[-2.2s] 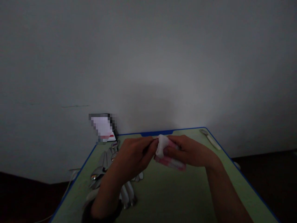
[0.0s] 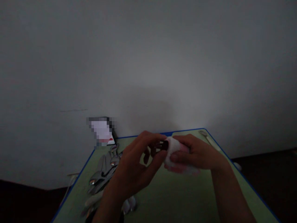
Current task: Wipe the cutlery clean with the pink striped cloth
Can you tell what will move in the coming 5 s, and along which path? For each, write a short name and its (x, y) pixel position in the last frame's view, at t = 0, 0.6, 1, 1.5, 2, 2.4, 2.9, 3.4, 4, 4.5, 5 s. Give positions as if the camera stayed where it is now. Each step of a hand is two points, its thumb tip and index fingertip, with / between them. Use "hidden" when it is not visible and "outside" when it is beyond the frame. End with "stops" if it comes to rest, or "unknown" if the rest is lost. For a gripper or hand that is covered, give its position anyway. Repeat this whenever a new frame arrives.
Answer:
pink and white striped cloth: (176, 155) (177, 156) (180, 156) (179, 154) (171, 153) (183, 144) (182, 145) (180, 154) (182, 152) (177, 154) (185, 147)
white-handled fork: (164, 146) (164, 149) (166, 148) (159, 144) (157, 141) (158, 134) (159, 141) (159, 146) (158, 145) (160, 147) (153, 137)
left hand: (162, 152)/(165, 141) (163, 158)/(163, 142) (160, 150)/(158, 138) (144, 142)/(145, 131) (149, 136)/(139, 116) (142, 132)/(137, 122) (155, 147)/(148, 129) (157, 149)/(149, 137) (157, 150)/(146, 147) (159, 150)/(147, 149) (146, 141)/(134, 143)
right hand: (171, 162)/(167, 156) (171, 164)/(165, 155) (175, 161)/(169, 152) (177, 159)/(168, 146) (167, 161)/(161, 144) (179, 151)/(173, 136) (178, 152)/(172, 139) (176, 161)/(170, 148) (178, 159)/(173, 148) (175, 162)/(170, 152) (181, 151)/(172, 143)

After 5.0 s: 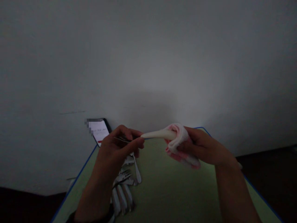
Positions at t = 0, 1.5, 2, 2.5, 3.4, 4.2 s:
pink and white striped cloth: (181, 144) (168, 142) (178, 119) (175, 128) (172, 139) (166, 142)
white-handled fork: (149, 135) (142, 129) (146, 129) (158, 138) (161, 142) (197, 143)
left hand: (143, 139)/(130, 141) (154, 133)/(155, 130) (146, 134)/(155, 132) (162, 144)/(165, 149) (158, 149)/(158, 156) (188, 159)/(187, 153)
right hand: (177, 147)/(169, 141) (164, 142)/(164, 139) (187, 112)/(171, 116) unknown

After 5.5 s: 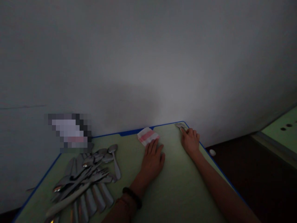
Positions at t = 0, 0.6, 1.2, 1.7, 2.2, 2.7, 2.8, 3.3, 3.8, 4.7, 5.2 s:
pink and white striped cloth: (148, 136) (148, 136) (148, 136) (143, 141) (157, 137) (160, 135) (159, 136) (155, 139) (155, 138) (153, 141) (153, 141)
white-handled fork: (84, 188) (84, 188) (87, 183) (90, 179) (128, 155) (138, 162) (139, 156) (136, 153) (139, 151) (142, 159) (142, 159)
right hand: (184, 135)/(182, 129) (170, 146)/(166, 139) (137, 156)/(135, 144) (139, 152)/(144, 143) (157, 141)/(158, 137) (162, 137)/(162, 135) (162, 136)/(162, 136) (160, 137)/(156, 135) (161, 134)/(156, 131) (159, 138)/(158, 134) (158, 141)/(152, 137)

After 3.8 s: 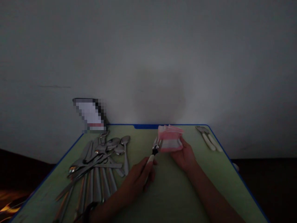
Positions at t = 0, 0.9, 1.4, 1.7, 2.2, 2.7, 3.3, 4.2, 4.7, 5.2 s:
pink and white striped cloth: (170, 138) (168, 140) (168, 141) (168, 139) (167, 138) (163, 144) (164, 144) (170, 138) (169, 139) (169, 140)
white-handled fork: (152, 157) (156, 154) (156, 154) (156, 155) (156, 153) (155, 159) (157, 160) (162, 152) (163, 156) (162, 157)
left hand: (152, 162)/(155, 164) (155, 161)/(159, 163) (157, 161)/(161, 164) (155, 162)/(160, 164) (153, 159)/(156, 162) (159, 167)/(157, 173) (160, 169)/(163, 167) (159, 167)/(161, 166) (161, 170)/(162, 169) (160, 171)/(162, 169)
right hand: (179, 135)/(174, 131) (177, 141)/(176, 136) (175, 144)/(168, 138) (174, 143)/(169, 138) (173, 142)/(169, 138) (166, 151)/(163, 145) (166, 146)/(162, 144) (174, 141)/(170, 138) (172, 143)/(170, 143) (171, 142)/(169, 141)

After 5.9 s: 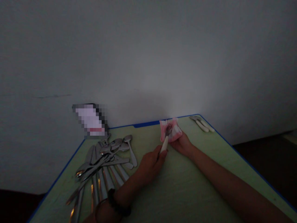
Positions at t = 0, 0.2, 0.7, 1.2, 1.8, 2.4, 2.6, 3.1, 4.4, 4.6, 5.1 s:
left hand: (166, 152)/(167, 155) (165, 152)/(167, 151) (167, 153)/(167, 153) (166, 152)/(166, 156) (166, 152)/(166, 156) (163, 149)/(163, 158) (162, 149)/(162, 159) (164, 151)/(166, 156) stops
right hand: (176, 122)/(169, 125) (175, 122)/(169, 126) (175, 122)/(168, 126) (174, 122)/(168, 126) (174, 122)/(168, 125) (176, 123)/(170, 125) (175, 124)/(169, 125) (173, 125)/(169, 126) (171, 128)/(167, 128) stops

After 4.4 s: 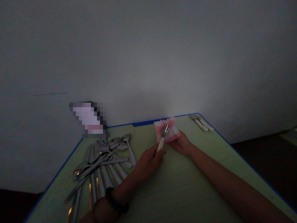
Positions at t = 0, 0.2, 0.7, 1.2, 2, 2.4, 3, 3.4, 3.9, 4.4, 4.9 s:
pink and white striped cloth: (167, 130) (167, 130) (167, 130) (168, 130) (166, 131) (170, 127) (161, 132) (162, 132) (163, 130) (169, 129) (169, 130)
left hand: (164, 149)/(165, 155) (164, 149)/(165, 155) (164, 149)/(165, 154) (164, 149)/(165, 154) (164, 151)/(165, 155) (162, 147)/(164, 151) (163, 149)/(164, 153) (164, 152)/(164, 146) (164, 152)/(165, 153) stops
right hand: (170, 126)/(166, 126) (170, 126)/(165, 126) (170, 126)/(166, 126) (171, 125)/(166, 125) (168, 126)/(164, 131) (175, 122)/(168, 123) (165, 132)/(163, 130) (164, 132)/(164, 130) (167, 128)/(165, 128) (170, 123)/(168, 123) (172, 121)/(168, 123)

